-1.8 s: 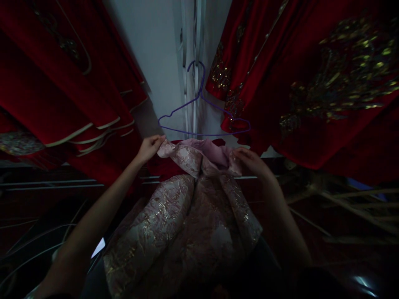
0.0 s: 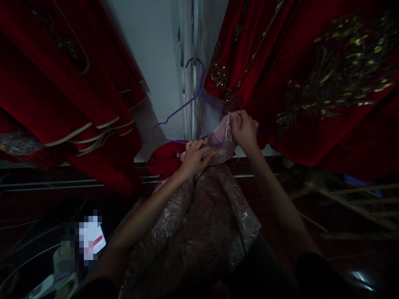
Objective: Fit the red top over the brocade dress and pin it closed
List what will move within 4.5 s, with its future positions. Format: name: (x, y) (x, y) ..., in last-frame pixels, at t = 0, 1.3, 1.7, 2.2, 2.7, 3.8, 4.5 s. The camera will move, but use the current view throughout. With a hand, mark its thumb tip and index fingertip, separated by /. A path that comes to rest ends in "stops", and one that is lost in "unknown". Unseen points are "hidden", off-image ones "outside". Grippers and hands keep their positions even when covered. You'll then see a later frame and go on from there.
red top with ornate clasps: (163, 159) (163, 159) (163, 159) (163, 159) (163, 159) (161, 160) (171, 141)
left hand: (214, 153)/(211, 153) (143, 129)/(143, 131) (139, 132)/(140, 133) (157, 116)/(160, 124) (166, 158)/(165, 146) (154, 154)/(153, 150) (183, 97)/(178, 101)

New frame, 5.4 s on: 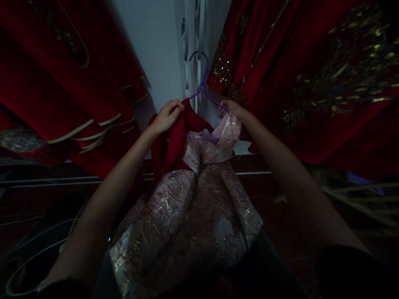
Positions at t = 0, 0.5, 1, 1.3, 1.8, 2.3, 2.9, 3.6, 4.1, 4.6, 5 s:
red top with ornate clasps: (175, 137) (173, 140) (183, 127) (192, 123) (193, 123) (195, 139) stops
purple clothes hanger: (202, 103) (200, 103) (200, 100) (201, 100) (202, 98) (200, 89) stops
left hand: (183, 106)/(181, 113) (182, 105)/(180, 113) (183, 109)/(181, 112) (184, 110)/(181, 112) (187, 113)/(184, 115) (183, 118)/(180, 119) (192, 142)/(191, 133) (191, 140)/(189, 135) (192, 142)/(194, 137) (195, 141)/(197, 140) (197, 142)/(198, 142)

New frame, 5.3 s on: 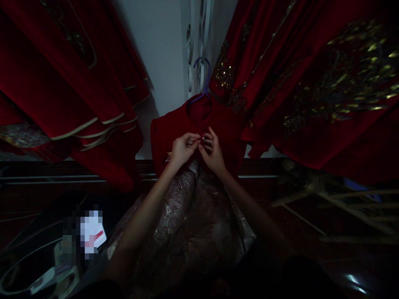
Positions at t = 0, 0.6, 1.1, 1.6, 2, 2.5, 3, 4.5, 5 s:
left hand: (200, 142)/(200, 139) (211, 167)/(213, 165) (189, 158)/(191, 158) (195, 170)/(198, 168) (173, 151)/(170, 145) (174, 150)/(174, 148) (175, 150)/(175, 147) (176, 172)/(177, 170) (186, 170)/(185, 168)
right hand: (200, 147)/(209, 129) (218, 160)/(219, 149) (204, 165)/(204, 160) (198, 171)/(203, 165) (196, 168)/(199, 166) (181, 150)/(184, 149) (182, 151)/(184, 150) (196, 173)/(196, 165) (196, 177)/(198, 173)

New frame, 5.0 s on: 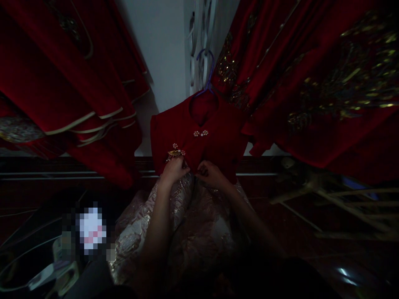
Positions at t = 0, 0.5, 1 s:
right hand: (197, 175)/(198, 170) (197, 168)/(198, 168) (191, 166)/(189, 167)

